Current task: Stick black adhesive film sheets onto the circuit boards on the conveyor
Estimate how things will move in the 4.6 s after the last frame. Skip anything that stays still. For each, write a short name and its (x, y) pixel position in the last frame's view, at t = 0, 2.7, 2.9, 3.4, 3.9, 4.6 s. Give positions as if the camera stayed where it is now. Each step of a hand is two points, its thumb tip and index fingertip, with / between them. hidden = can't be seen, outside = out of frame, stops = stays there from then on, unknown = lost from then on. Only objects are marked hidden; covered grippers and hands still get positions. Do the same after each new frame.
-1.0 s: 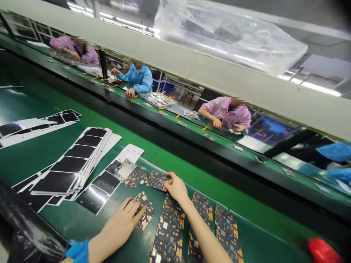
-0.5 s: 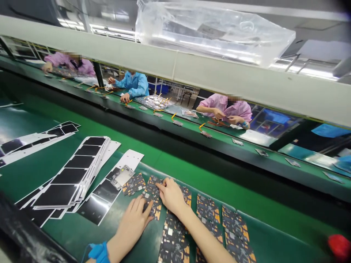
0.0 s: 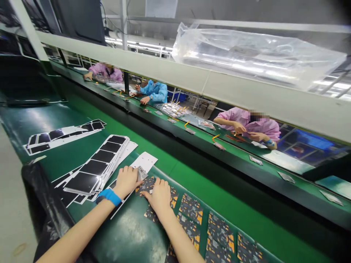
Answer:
white backing strip of black films: (133, 181) (133, 181) (133, 181) (128, 183) (140, 198) outside
black adhesive film piece: hidden hidden hidden hidden (146, 194) (178, 255)
left hand: (141, 178)/(135, 171) outside/(150, 248) outside/(156, 243) (134, 174)/(129, 164) (145, 188)/(146, 193) outside
right hand: (143, 191)/(154, 182) (165, 220)/(159, 206) (166, 205)/(164, 194) (167, 211)/(164, 197) (144, 218)/(149, 192) outside/(172, 248)

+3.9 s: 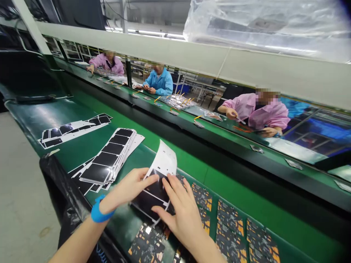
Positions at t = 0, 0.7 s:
white backing strip of black films: (155, 186) (198, 247)
black adhesive film piece: (160, 183) (195, 236)
left hand: (158, 176)/(158, 181) (195, 244)/(185, 255)
right hand: (159, 204)/(162, 180) (206, 248)/(190, 230)

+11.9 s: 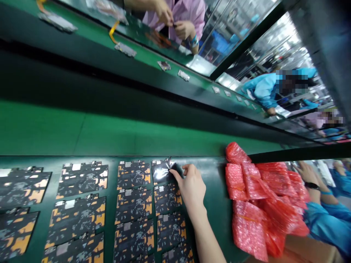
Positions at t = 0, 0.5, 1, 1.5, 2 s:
black and orange circuit board: (165, 172) (163, 156) hidden hidden hidden
black adhesive film piece: (167, 172) (163, 156) hidden hidden hidden
right hand: (174, 168)/(182, 170) (163, 143)/(175, 127) unknown

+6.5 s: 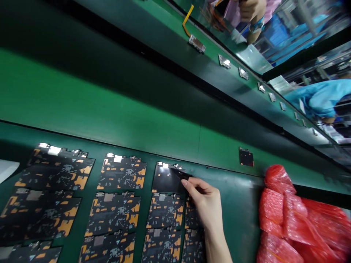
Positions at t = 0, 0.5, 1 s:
black and orange circuit board: (168, 178) (169, 184) (202, 192)
black adhesive film piece: (171, 179) (172, 189) (202, 192)
right hand: (184, 182)/(184, 186) (184, 194)/(192, 175) (149, 245)/(165, 182)

